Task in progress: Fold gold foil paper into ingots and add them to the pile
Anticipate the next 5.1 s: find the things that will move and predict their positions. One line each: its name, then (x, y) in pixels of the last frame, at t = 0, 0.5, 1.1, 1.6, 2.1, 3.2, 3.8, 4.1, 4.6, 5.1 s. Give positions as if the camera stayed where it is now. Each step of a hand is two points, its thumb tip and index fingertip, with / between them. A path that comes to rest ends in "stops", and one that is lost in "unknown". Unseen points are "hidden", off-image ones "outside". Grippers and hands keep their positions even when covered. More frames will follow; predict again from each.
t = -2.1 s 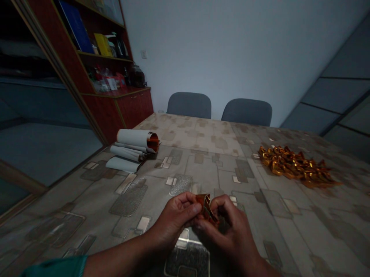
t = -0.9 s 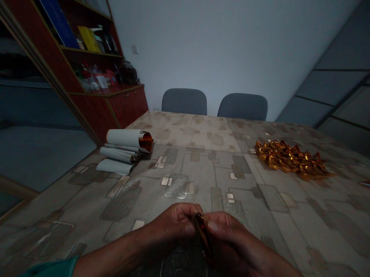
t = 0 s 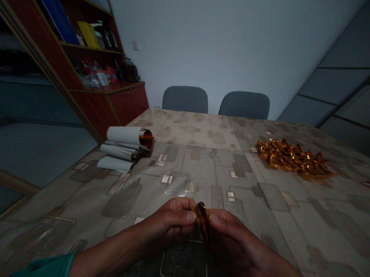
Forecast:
right hand: (210, 216)/(198, 228) (207, 213)/(215, 233) (205, 214)/(204, 225) (205, 213)/(202, 226) (205, 212)/(205, 228) (207, 208)/(200, 220) (206, 214)/(199, 222) (206, 209)/(201, 221) (207, 210)/(209, 225) (207, 207)/(208, 227)

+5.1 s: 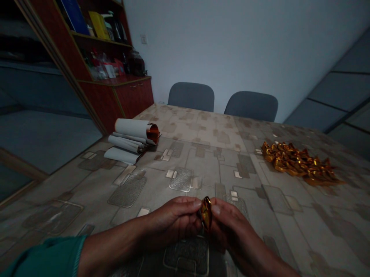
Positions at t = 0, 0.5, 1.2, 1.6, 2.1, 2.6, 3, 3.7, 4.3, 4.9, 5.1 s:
gold foil ingot: (206, 213) (207, 218) (206, 218) (206, 219) (206, 215) (206, 217) (207, 212) (207, 203) (207, 214) stops
left hand: (205, 203)/(211, 215) (205, 206)/(214, 216) (205, 209)/(206, 220) (206, 210)/(205, 221) (205, 207)/(211, 215) (205, 209)/(210, 218) (204, 206)/(207, 211) (201, 200)/(204, 198) (208, 224)/(203, 216) (203, 209)/(208, 220) (203, 207)/(205, 213)
right hand: (212, 203)/(212, 223) (208, 209)/(208, 219) (203, 216)/(205, 223) (202, 211)/(206, 221) (204, 216)/(204, 221) (203, 212)/(205, 220) (210, 207)/(206, 219) (218, 196)/(206, 199) (213, 208)/(203, 203) (216, 199)/(202, 205) (215, 202)/(202, 207)

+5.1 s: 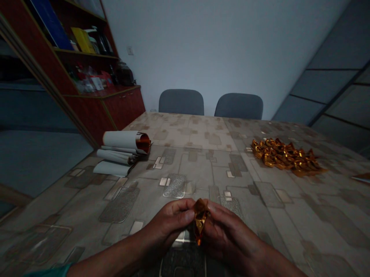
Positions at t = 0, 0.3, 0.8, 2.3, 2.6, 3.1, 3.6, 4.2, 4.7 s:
gold foil ingot: (200, 218) (201, 219) (198, 224) (202, 218) (199, 222) (202, 209) (201, 203) (198, 204) (202, 220)
left hand: (195, 211)/(199, 217) (196, 216)/(203, 222) (200, 222)/(199, 223) (200, 221)/(209, 218) (201, 215)/(204, 220) (197, 210)/(204, 208) (199, 209)/(205, 203) (196, 208)/(208, 204) (199, 222)/(201, 220)
right hand: (207, 205)/(196, 212) (205, 207)/(203, 222) (200, 211)/(205, 230) (203, 206)/(212, 227) (200, 209)/(203, 228) (209, 194)/(207, 216) (198, 215)/(195, 199) (202, 220)/(200, 202) (205, 216)/(207, 227)

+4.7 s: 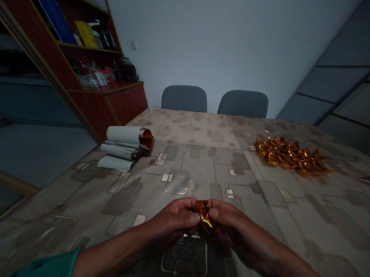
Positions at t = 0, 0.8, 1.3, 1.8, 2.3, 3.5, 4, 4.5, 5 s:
gold foil ingot: (204, 216) (201, 222) (199, 217) (195, 222) (198, 213) (196, 201) (206, 204) (240, 173) (252, 169)
left hand: (201, 218)/(203, 216) (206, 223)/(202, 222) (204, 216)/(202, 216) (204, 211)/(198, 217) (201, 215)/(207, 218) (198, 202)/(201, 201) (201, 210)/(202, 207) (199, 209)/(200, 205) (199, 211)/(200, 208)
right hand: (207, 213)/(208, 223) (198, 222)/(205, 227) (201, 213)/(205, 225) (198, 212)/(204, 226) (204, 210)/(201, 222) (211, 194)/(204, 208) (202, 206)/(199, 198) (236, 175)/(235, 169) (249, 190)/(246, 179)

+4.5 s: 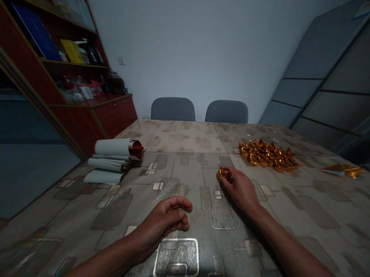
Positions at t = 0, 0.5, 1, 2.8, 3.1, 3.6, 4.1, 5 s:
gold foil ingot: (223, 174) (233, 169) (232, 159) (238, 147) stops
gold foil sheet with white back: hidden hidden hidden hidden hidden hidden (123, 147) (120, 161)
left hand: (188, 212)/(190, 209) (189, 214)/(190, 212) (191, 215)/(191, 213) (190, 214)/(191, 215) (182, 196)/(182, 204) (131, 136)/(136, 131) (113, 150)/(107, 156) (114, 166)/(116, 167)
right hand: (222, 177)/(221, 172) (235, 190)/(232, 180) (226, 171)/(227, 167) unknown

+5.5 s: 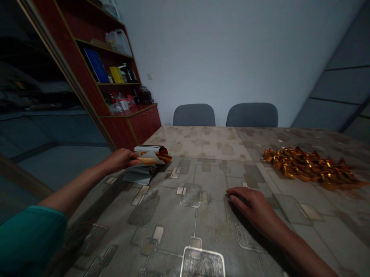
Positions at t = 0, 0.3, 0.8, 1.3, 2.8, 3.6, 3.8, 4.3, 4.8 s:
gold foil sheet with white back: (149, 159) (149, 158) (154, 142) (226, 228) (219, 226) (221, 224) stops
left hand: (144, 161)/(137, 160) (141, 159)/(136, 164) (142, 147)/(144, 144) (207, 212)/(212, 217) (205, 240)/(210, 247) (203, 222)/(211, 216) (215, 250)/(228, 228) outside/(229, 232) outside/(228, 230)
right hand: (232, 196)/(224, 198) (232, 196)/(224, 197) (230, 194)/(222, 192) (243, 181)/(224, 185) (248, 249)/(249, 253) (240, 223)/(233, 214) (240, 222)/(233, 212) (239, 215)/(241, 220) (237, 213)/(242, 223)

